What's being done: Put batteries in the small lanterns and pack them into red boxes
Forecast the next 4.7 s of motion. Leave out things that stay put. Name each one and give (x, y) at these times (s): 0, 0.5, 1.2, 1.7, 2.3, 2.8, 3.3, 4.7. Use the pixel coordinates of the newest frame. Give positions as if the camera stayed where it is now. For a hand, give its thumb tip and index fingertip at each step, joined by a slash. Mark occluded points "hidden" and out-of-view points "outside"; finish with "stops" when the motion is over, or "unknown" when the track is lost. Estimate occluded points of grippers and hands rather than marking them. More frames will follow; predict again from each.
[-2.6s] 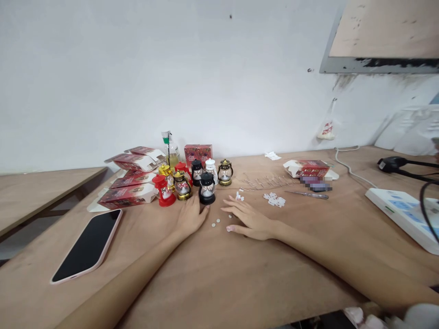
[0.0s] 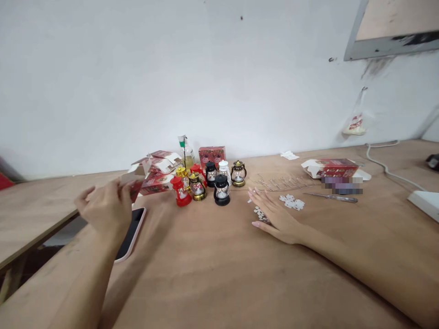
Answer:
red printed cardboard box: (128, 187) (227, 220) (209, 214) (205, 219) (206, 218) (205, 219) (206, 219) (214, 225)
left hand: (129, 182)/(126, 184) (230, 228)/(240, 217) (239, 239)/(239, 210) (235, 236)/(230, 208) (234, 233)/(234, 211) (234, 231)/(234, 212) (235, 241)/(232, 210) (237, 248)/(236, 218)
right hand: (255, 223)/(249, 194) (256, 231)/(253, 209) (249, 223)/(243, 221) (248, 229)/(240, 223) (244, 235)/(241, 239) (251, 235)/(238, 228) (252, 245)/(243, 241) (250, 228)/(247, 219)

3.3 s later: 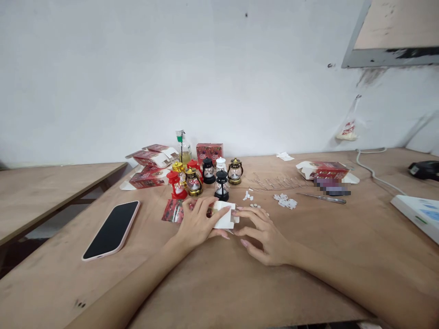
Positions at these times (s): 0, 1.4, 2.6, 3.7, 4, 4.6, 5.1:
red printed cardboard box: (202, 214) (210, 220) (206, 216) (210, 221) (217, 231) (252, 225) (248, 211)
left hand: (229, 237)/(228, 207) (231, 243)/(232, 214) (237, 243)/(237, 218) (237, 244)/(241, 229) (237, 262)/(242, 255) (235, 260)/(242, 262) (225, 166)/(224, 159)
right hand: (245, 241)/(237, 237) (245, 224)/(241, 216) (234, 226)/(238, 218) (235, 232)/(236, 215) (246, 237)/(227, 215) (262, 206)/(255, 201) (251, 220)/(256, 199)

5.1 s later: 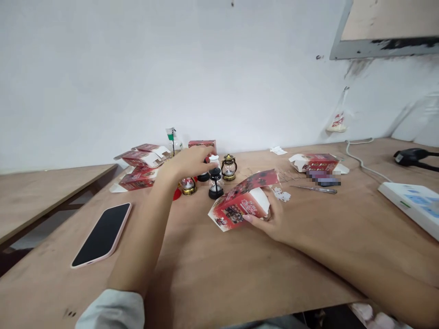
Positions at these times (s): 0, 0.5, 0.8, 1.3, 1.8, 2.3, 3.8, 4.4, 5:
small black lantern: (215, 184) (215, 184) (208, 163) (239, 153) (233, 173) (229, 180) (236, 189) (233, 193) (231, 201)
red printed cardboard box: (242, 206) (241, 208) (233, 214) (233, 220) (235, 222) (235, 224) (228, 225) stops
left hand: (217, 162)/(217, 155) (221, 174)/(212, 172) (212, 150)/(201, 153) (229, 118)/(236, 119) (231, 148)/(238, 141) (222, 160)/(232, 152) (236, 201)/(240, 174) (235, 203)/(231, 184) (226, 197)/(222, 194)
right hand: (246, 215)/(250, 193) (243, 219)/(244, 202) (240, 223)/(233, 210) (240, 228)/(223, 201) (241, 229)/(230, 211) (241, 229)/(235, 215) (238, 223)/(243, 214) (239, 223)/(241, 210) (239, 224)/(239, 209)

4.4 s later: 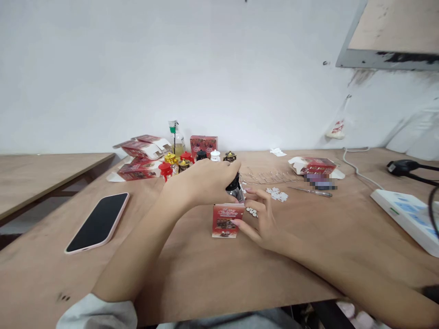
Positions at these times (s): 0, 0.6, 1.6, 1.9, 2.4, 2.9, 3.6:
left hand: (235, 199)/(233, 180) (226, 192)/(223, 190) (226, 201)/(231, 197) (228, 199)/(237, 185) (231, 195)/(228, 187) (236, 205)/(235, 204) (245, 210)/(251, 203)
right hand: (237, 219)/(241, 206) (238, 220)/(239, 204) (236, 222)/(235, 202) (237, 221)/(237, 201) (236, 222)/(236, 202) (229, 231)/(239, 195) (228, 234)/(235, 194)

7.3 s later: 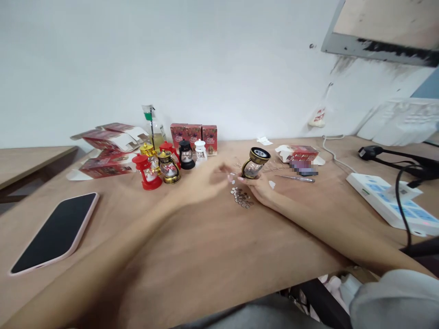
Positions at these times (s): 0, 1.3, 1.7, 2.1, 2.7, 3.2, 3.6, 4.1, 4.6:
small bronze lantern: (254, 164) (215, 170) (215, 170) (213, 171) (213, 170) (214, 178) (213, 179) (214, 181) (215, 177)
left hand: (235, 188)/(235, 182) (221, 210)/(221, 208) (218, 209)/(217, 209) (219, 211)/(216, 209) (220, 210)/(217, 210) (222, 210)/(219, 211) (215, 172)/(205, 173) (215, 171)/(207, 177) (203, 156)/(200, 158)
right hand: (239, 179)/(244, 172) (206, 190)/(209, 182) (206, 191)/(210, 180) (206, 192)/(209, 180) stops

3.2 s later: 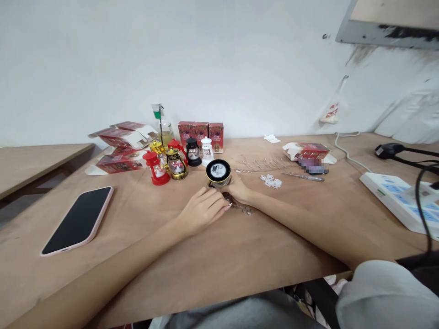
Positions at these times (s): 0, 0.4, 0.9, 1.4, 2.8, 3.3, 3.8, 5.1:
small bronze lantern: (219, 175) (219, 176) (220, 178) (221, 173) (226, 166) (226, 166) (226, 166) (219, 174)
left hand: (227, 206)/(224, 207) (219, 168)/(211, 169) (220, 167)/(212, 173) (209, 152)/(206, 155) (215, 191)/(214, 195) unknown
right hand: (212, 192)/(213, 180) (210, 192)/(213, 178) (209, 192)/(212, 177) (211, 191)/(214, 177) (216, 179)/(218, 167) (215, 181)/(218, 168) (215, 182)/(219, 171) (211, 190)/(214, 175)

